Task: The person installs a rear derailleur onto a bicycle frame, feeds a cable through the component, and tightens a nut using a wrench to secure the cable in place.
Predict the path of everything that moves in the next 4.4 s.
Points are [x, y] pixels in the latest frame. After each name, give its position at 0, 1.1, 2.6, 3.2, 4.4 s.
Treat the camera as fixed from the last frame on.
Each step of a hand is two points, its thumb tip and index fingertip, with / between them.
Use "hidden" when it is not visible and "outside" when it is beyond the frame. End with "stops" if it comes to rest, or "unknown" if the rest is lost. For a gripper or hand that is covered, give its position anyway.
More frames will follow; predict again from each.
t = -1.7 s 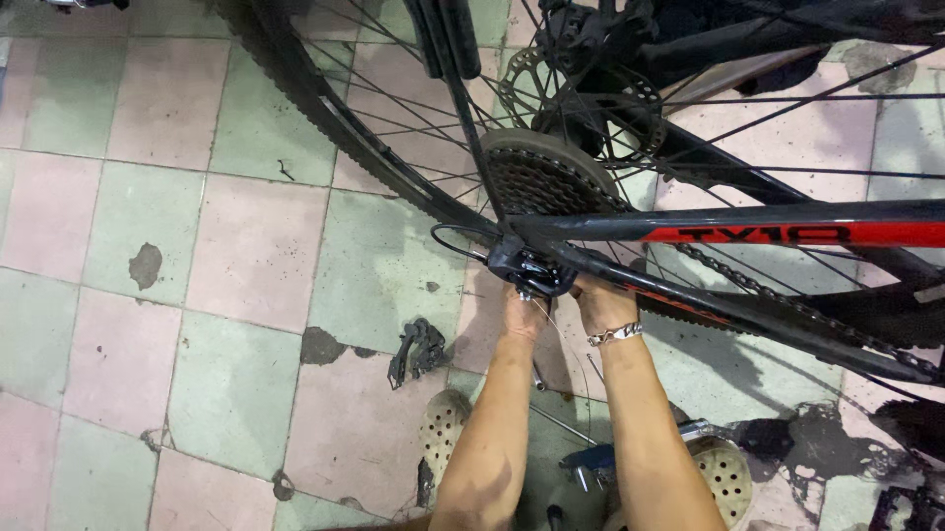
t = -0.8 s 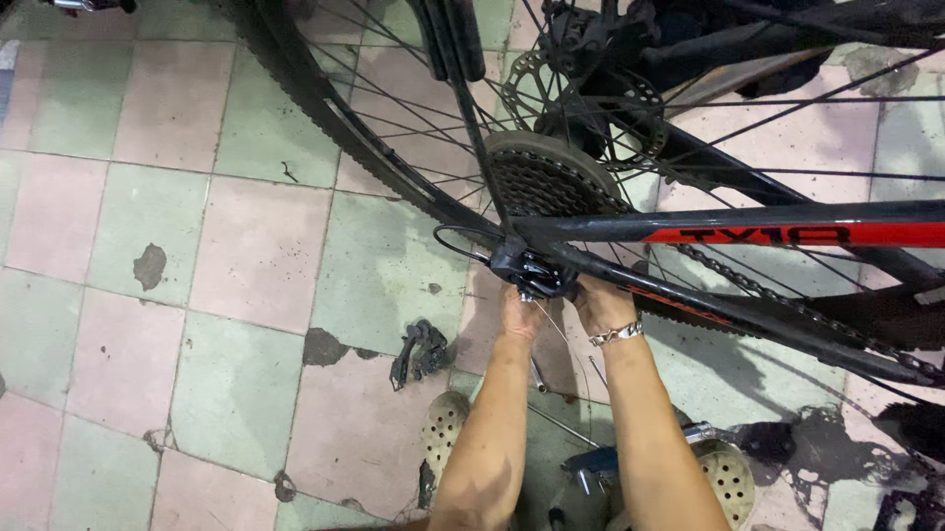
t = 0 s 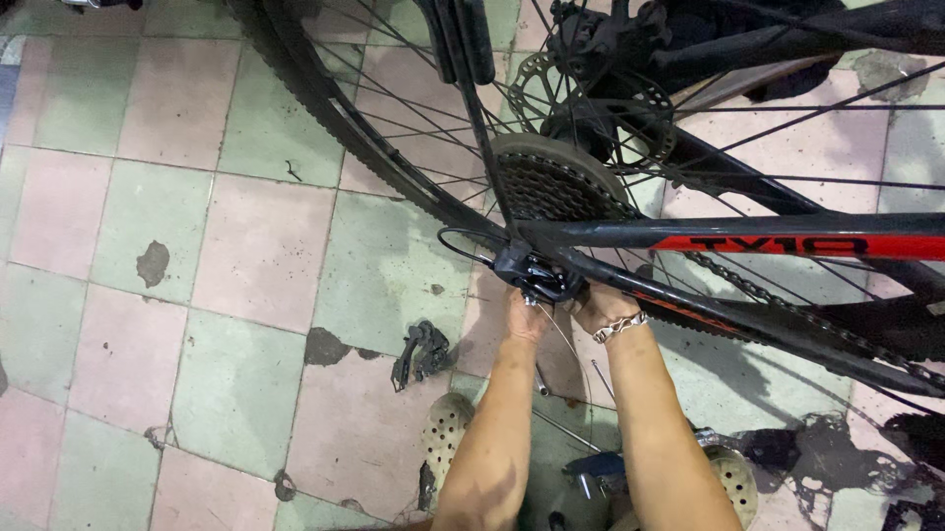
bicycle chain: [790, 308] [771, 305] [782, 296] [783, 296] [783, 288]
right hand: [579, 258]/[572, 264] [577, 279]/[579, 266] [583, 274]/[583, 258] [589, 267]/[591, 256] [580, 280]/[590, 254]

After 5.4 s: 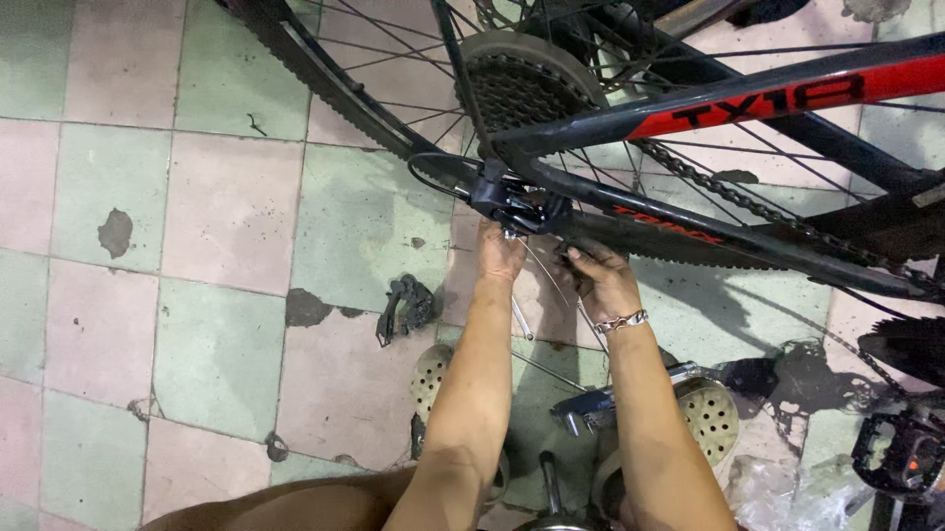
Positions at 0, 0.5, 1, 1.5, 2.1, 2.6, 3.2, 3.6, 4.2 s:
black rear derailleur with cable: [517, 205] [516, 203] [520, 216] [534, 221] [536, 219] [540, 221] [540, 221] [545, 221] [547, 216]
left hand: [505, 215]/[500, 197] [503, 220]/[500, 200] [502, 215]/[504, 199] [508, 214]/[515, 200] stops
right hand: [574, 255]/[571, 243] [580, 259]/[570, 249] [531, 252]/[540, 243] [576, 216]/[575, 205] [564, 212]/[561, 199] [568, 190]/[560, 189] [569, 188]/[558, 188] [581, 209]/[573, 193] [574, 210]/[582, 192]

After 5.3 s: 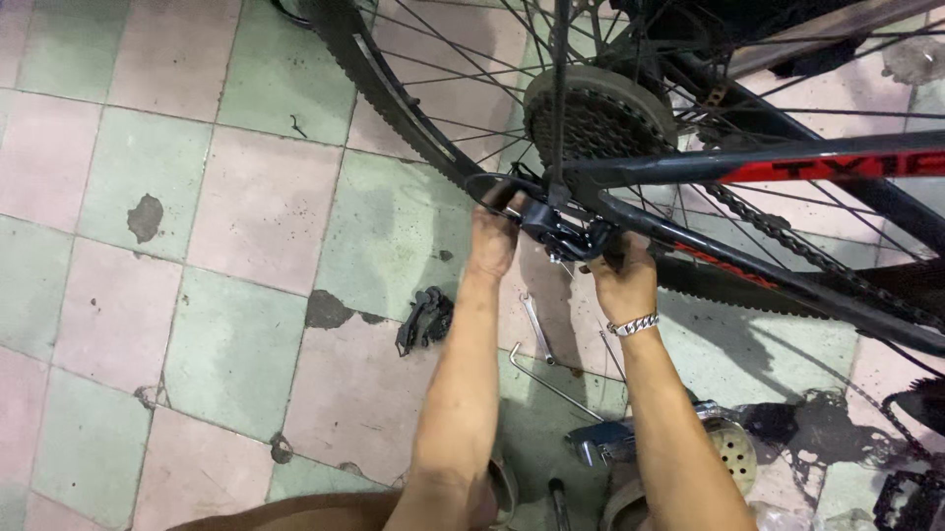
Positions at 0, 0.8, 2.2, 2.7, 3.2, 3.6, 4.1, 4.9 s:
black rear derailleur with cable: [561, 233] [552, 230] [539, 224] [528, 221] [518, 217] [491, 206] [480, 199] [500, 198]
bicycle chain: [790, 243] [774, 243] [754, 241] [735, 231] [711, 220] [666, 202] [650, 179] [694, 183]
left hand: [523, 197]/[522, 184] [530, 189]/[527, 158] [535, 230]/[524, 198] [556, 242]/[548, 230] [564, 236]/[540, 211] [553, 233]/[525, 209] [545, 226]/[514, 209] [545, 226]/[519, 208]
right hand: [590, 251]/[593, 240] [574, 254]/[577, 239] [598, 249]/[596, 244] [593, 233]/[592, 222] [595, 244]/[588, 233] [575, 255]/[582, 243] [589, 266]/[588, 248] [580, 282]/[583, 271]

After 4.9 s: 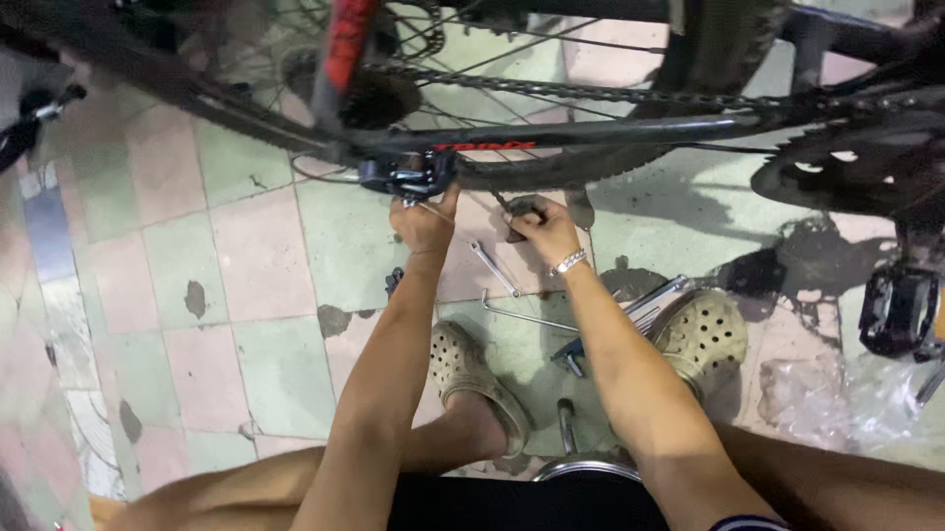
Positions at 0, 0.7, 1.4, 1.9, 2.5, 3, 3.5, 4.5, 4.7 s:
black rear derailleur with cable: [406, 174] [480, 196] [463, 204] [465, 204] [464, 207] [474, 210] [472, 211] [493, 206] [494, 200]
bicycle chain: [569, 91] [648, 129] [620, 142] [586, 133] [592, 136] [635, 145] [643, 146] [665, 136] [659, 133]
left hand: [454, 183]/[428, 176] [465, 212]/[455, 191] [449, 205]/[435, 178] [452, 214]/[436, 178] [450, 209]/[436, 177] [467, 225]/[459, 209] [466, 222]/[465, 211] [427, 190]/[425, 181] [417, 192]/[410, 178]
right hand: [508, 220]/[510, 209] [479, 206]/[480, 188] [541, 215]/[542, 211] [518, 187]/[515, 171] [514, 195]/[515, 187] [505, 183]/[500, 178] [507, 180]/[498, 177] [482, 204]/[495, 184] [486, 200]/[492, 181]

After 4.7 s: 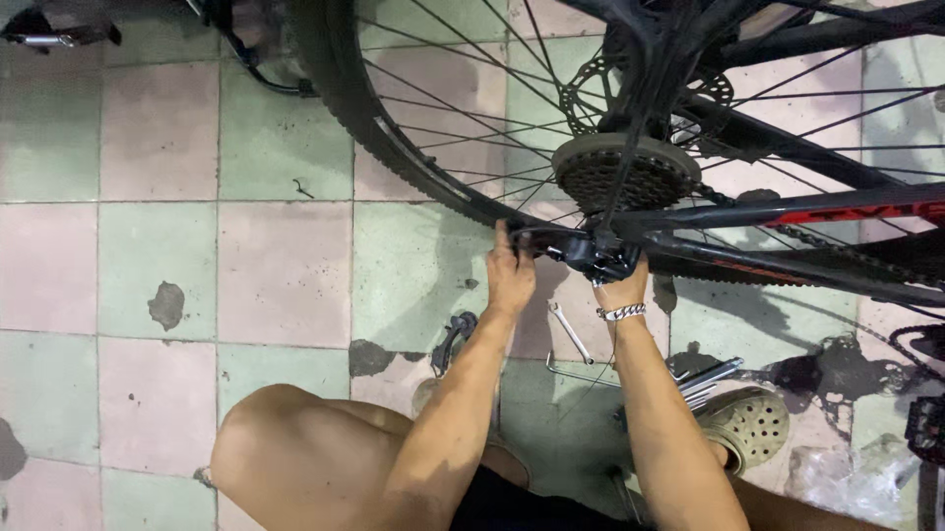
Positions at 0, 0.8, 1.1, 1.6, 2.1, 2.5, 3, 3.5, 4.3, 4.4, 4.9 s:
black rear derailleur with cable: [598, 257] [620, 236] [627, 234] [647, 233] [644, 232] [645, 227] [643, 226] [642, 229] [582, 233] [574, 228] [560, 223]
bicycle chain: [820, 239] [821, 218] [814, 204] [831, 349] [795, 360] [810, 362] [825, 355] [819, 357] [797, 191] [790, 179] [782, 193]
left hand: [526, 236]/[508, 217] [526, 294]/[516, 286] [552, 260]/[540, 223] [511, 263]/[513, 239] [530, 241]/[522, 222] [546, 248]/[536, 234] [549, 258]/[546, 243] [558, 263]/[545, 240] [542, 248]/[538, 236] stops
right hand: [588, 255]/[598, 236] [614, 235]/[617, 217] [609, 234]/[618, 216] [624, 230]/[637, 214] [601, 242]/[619, 223] [610, 246]/[626, 230] [619, 235]/[626, 222] [611, 240]/[620, 224] [587, 229]/[590, 217] [609, 233]/[613, 221] [616, 233]/[615, 213]

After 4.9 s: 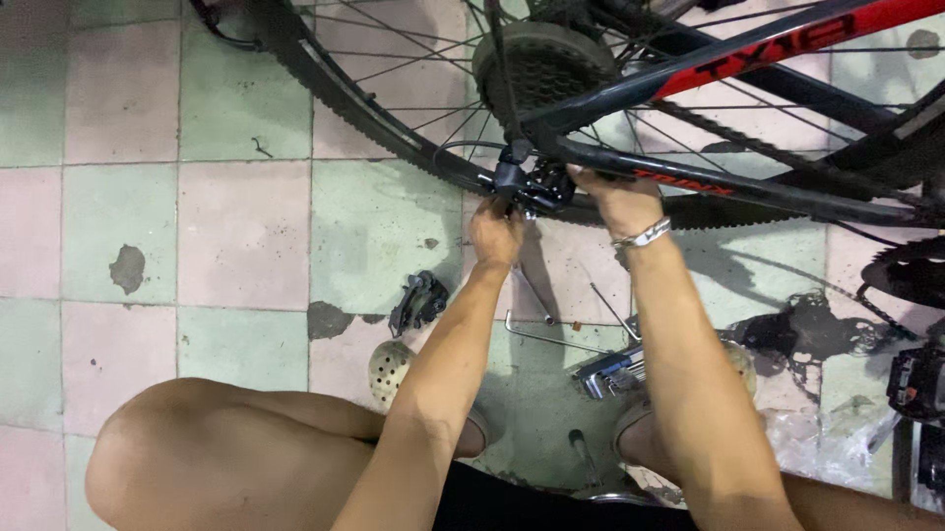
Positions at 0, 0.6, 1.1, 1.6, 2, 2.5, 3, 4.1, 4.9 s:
black rear derailleur with cable: [530, 183] [517, 187] [520, 162] [520, 161] [531, 171] [527, 167] [515, 159] stops
bicycle chain: [738, 139] [725, 149] [721, 121] [738, 114] [752, 125] [749, 121] [736, 129] [704, 119] [736, 121]
left hand: [514, 211]/[510, 203] [509, 221]/[508, 213] [516, 204]/[507, 194] [516, 201]/[508, 190] [501, 194]/[468, 147] [487, 142]/[482, 121] [491, 173]/[480, 155] [537, 196]/[541, 193] [537, 194]/[536, 188]
right hand: [574, 179]/[574, 160] [577, 187]/[582, 190] [588, 156]/[579, 157] [580, 157]/[575, 154] [579, 153]/[571, 161] [576, 154]/[567, 159] [576, 148]/[566, 143] [565, 144]/[555, 147] [608, 161]/[607, 154]

